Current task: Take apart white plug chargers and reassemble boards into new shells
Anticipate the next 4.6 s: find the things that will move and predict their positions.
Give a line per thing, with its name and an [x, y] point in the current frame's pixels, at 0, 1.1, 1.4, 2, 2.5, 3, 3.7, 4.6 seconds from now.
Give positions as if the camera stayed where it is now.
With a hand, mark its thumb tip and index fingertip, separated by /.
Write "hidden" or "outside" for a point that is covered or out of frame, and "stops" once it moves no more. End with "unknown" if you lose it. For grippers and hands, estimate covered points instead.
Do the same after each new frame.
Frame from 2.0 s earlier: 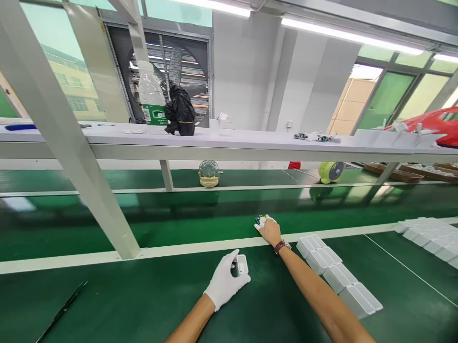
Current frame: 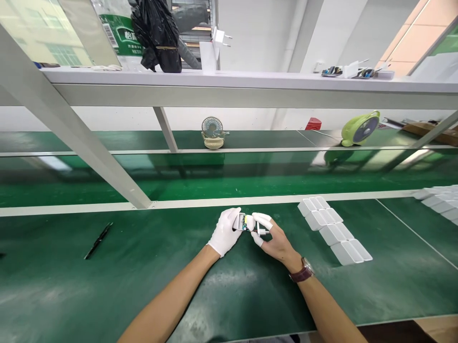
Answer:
circuit board with white plug cap: [251, 223] [251, 222] [249, 212] [265, 219] [253, 223] [256, 219] [250, 223] [250, 223]
right hand: [257, 233]/[253, 217] [255, 232]/[250, 217] [252, 224]/[254, 219] [256, 226]/[254, 222] [258, 233]/[254, 216] [262, 231]/[261, 213] [257, 234]/[254, 218] [257, 235]/[253, 218]

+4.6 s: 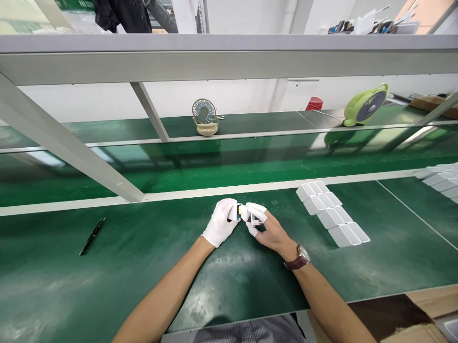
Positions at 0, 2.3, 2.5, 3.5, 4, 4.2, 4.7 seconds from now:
white charger shell: [234, 212] [237, 212] [237, 217] [237, 223] [236, 223] stops
circuit board with white plug cap: [245, 212] [235, 203] [234, 209] [234, 212] [231, 215] stops
left hand: [238, 215]/[237, 202] [235, 210]/[233, 203] [235, 212]/[234, 205] [232, 215]/[234, 206] [232, 219]/[231, 204] [229, 214]/[231, 211] [226, 210]/[228, 210]
right hand: [253, 224]/[248, 208] [244, 221]/[242, 212] [247, 225]/[242, 216] [244, 227]/[237, 222] [242, 229]/[234, 222] stops

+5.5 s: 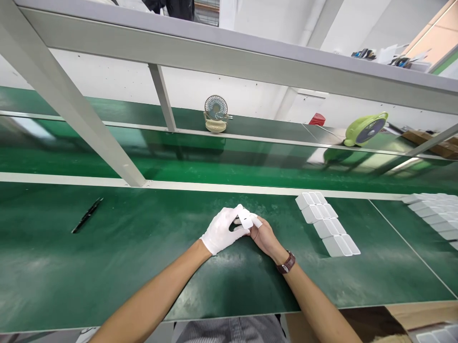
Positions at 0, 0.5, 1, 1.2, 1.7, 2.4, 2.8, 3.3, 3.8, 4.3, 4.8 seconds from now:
white charger shell: [246, 221] [242, 219] [244, 222] [244, 222] [244, 222] [247, 213] [238, 208] [220, 215] [226, 219] [229, 222] [230, 224]
circuit board with white plug cap: [240, 210] [248, 205] [241, 212] [241, 212] [241, 212] [245, 204] [236, 198] [223, 204] [227, 208] [230, 210] [231, 212]
black tweezers: [87, 215] [87, 215] [87, 215] [82, 221] [171, 227] [269, 235] [275, 217] [247, 217] [243, 227] [244, 229] [248, 228]
left hand: [244, 228]/[244, 207] [245, 232]/[242, 212] [183, 208]/[178, 197] [105, 210]/[96, 206] [234, 236]/[231, 238] [255, 222]/[247, 199] [235, 196]/[237, 197] [215, 201]/[223, 206] [222, 205]/[229, 209] [226, 206]/[234, 211] [228, 209]/[232, 217]
right hand: [251, 215]/[241, 214] [249, 220]/[248, 211] [260, 223]/[261, 207] [271, 216]/[269, 205] [250, 247]/[241, 233] [279, 239]/[272, 231] [287, 224]/[277, 218] [245, 222]/[241, 217] [244, 230]/[241, 223] [243, 231]/[239, 225] [243, 230]/[235, 225]

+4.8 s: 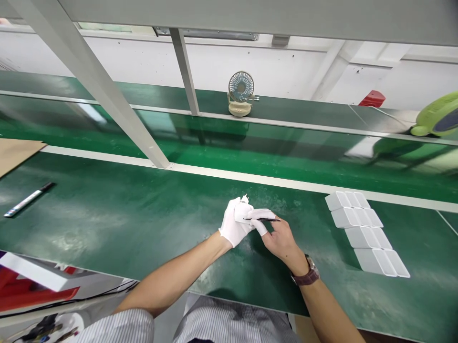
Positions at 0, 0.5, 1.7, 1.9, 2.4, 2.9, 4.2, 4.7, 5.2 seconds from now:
white charger shell: [243, 213] [242, 213] [242, 212] [242, 213] [243, 214] [242, 211] [250, 214] [261, 224] [268, 223]
black tweezers: [262, 219] [258, 219] [264, 220] [264, 222] [262, 225] [259, 220] [284, 212] [279, 210] [285, 211]
left hand: [242, 198]/[245, 207] [241, 199]/[237, 212] [239, 195]/[246, 205] [239, 196]/[247, 203] [243, 199]/[238, 210] [245, 205]/[243, 206] [241, 193]/[261, 214] [255, 205]/[266, 238] [259, 209]/[270, 241]
right hand: [255, 222]/[248, 216] [252, 222]/[245, 219] [258, 222]/[254, 217] [258, 223]/[253, 218] [254, 228]/[248, 222] [254, 226]/[247, 221] [273, 212]/[269, 205] [272, 210]/[269, 200] [277, 210]/[276, 201]

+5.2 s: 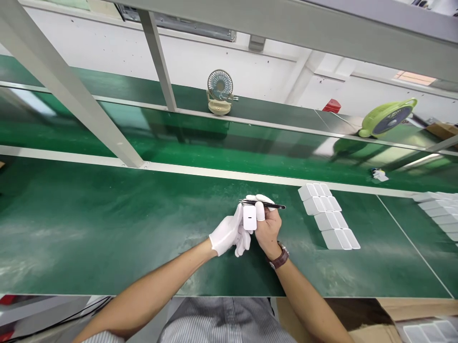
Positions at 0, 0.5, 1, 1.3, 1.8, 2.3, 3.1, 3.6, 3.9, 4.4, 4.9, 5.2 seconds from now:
white charger shell: [250, 217] [250, 217] [254, 212] [255, 213] [254, 216] [244, 230] [223, 206] [225, 206] [235, 214] [240, 212] [221, 204] [221, 207]
circuit board with white plug cap: hidden hidden hidden hidden hidden hidden [226, 194] [226, 193] [232, 196] [239, 199] [223, 195] [225, 198]
black tweezers: [264, 204] [264, 204] [266, 202] [267, 203] [267, 203] [266, 204] [271, 203] [270, 203] [269, 203] [272, 202] [247, 209] [239, 215]
left hand: [241, 205]/[252, 234] [239, 205]/[252, 234] [243, 206]/[253, 233] [245, 207]/[253, 233] [245, 207]/[251, 242] [247, 209]/[257, 220] [221, 193]/[234, 198] [221, 193]/[232, 197] [238, 202]/[240, 196] [238, 199]/[248, 203] [218, 192]/[228, 199] [219, 194]/[228, 200]
right hand: [258, 204]/[256, 196] [260, 204]/[258, 198] [263, 202]/[259, 196] [263, 202]/[257, 197] [264, 203]/[259, 197] [262, 204]/[254, 199] [266, 201]/[258, 194] [266, 201]/[256, 195] [262, 201]/[252, 196] [265, 200]/[257, 195] [244, 217]/[243, 206] [239, 221]/[237, 215]

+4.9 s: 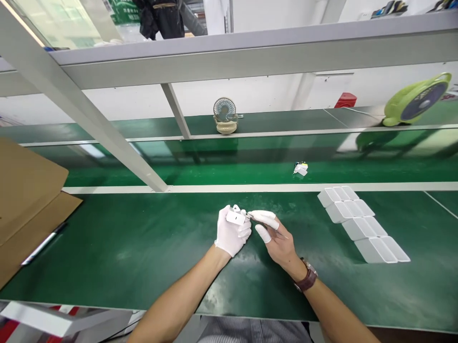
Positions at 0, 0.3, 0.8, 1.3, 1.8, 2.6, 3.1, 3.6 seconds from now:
white charger shell: [236, 217] [236, 220] [238, 223] [240, 223] [243, 215] [252, 234] stops
circuit board with white plug cap: [237, 209] [239, 210] [240, 211] [242, 212] [241, 205] [255, 225] stops
black tweezers: [260, 220] [253, 227] [256, 229] [262, 226] [284, 207] [186, 224] [136, 214] [133, 214]
left hand: [232, 206]/[242, 212] [233, 207]/[242, 213] [235, 207]/[243, 217] [239, 209]/[243, 223] [257, 218]/[248, 210] [186, 206]/[191, 205] [142, 215]/[141, 211] [129, 215]/[131, 215]
right hand: [259, 229]/[256, 218] [254, 233]/[251, 227] [254, 232]/[250, 228] [254, 230]/[249, 225] [277, 207]/[271, 204] [256, 239]/[257, 222] [280, 219]/[281, 204] [277, 222]/[276, 206]

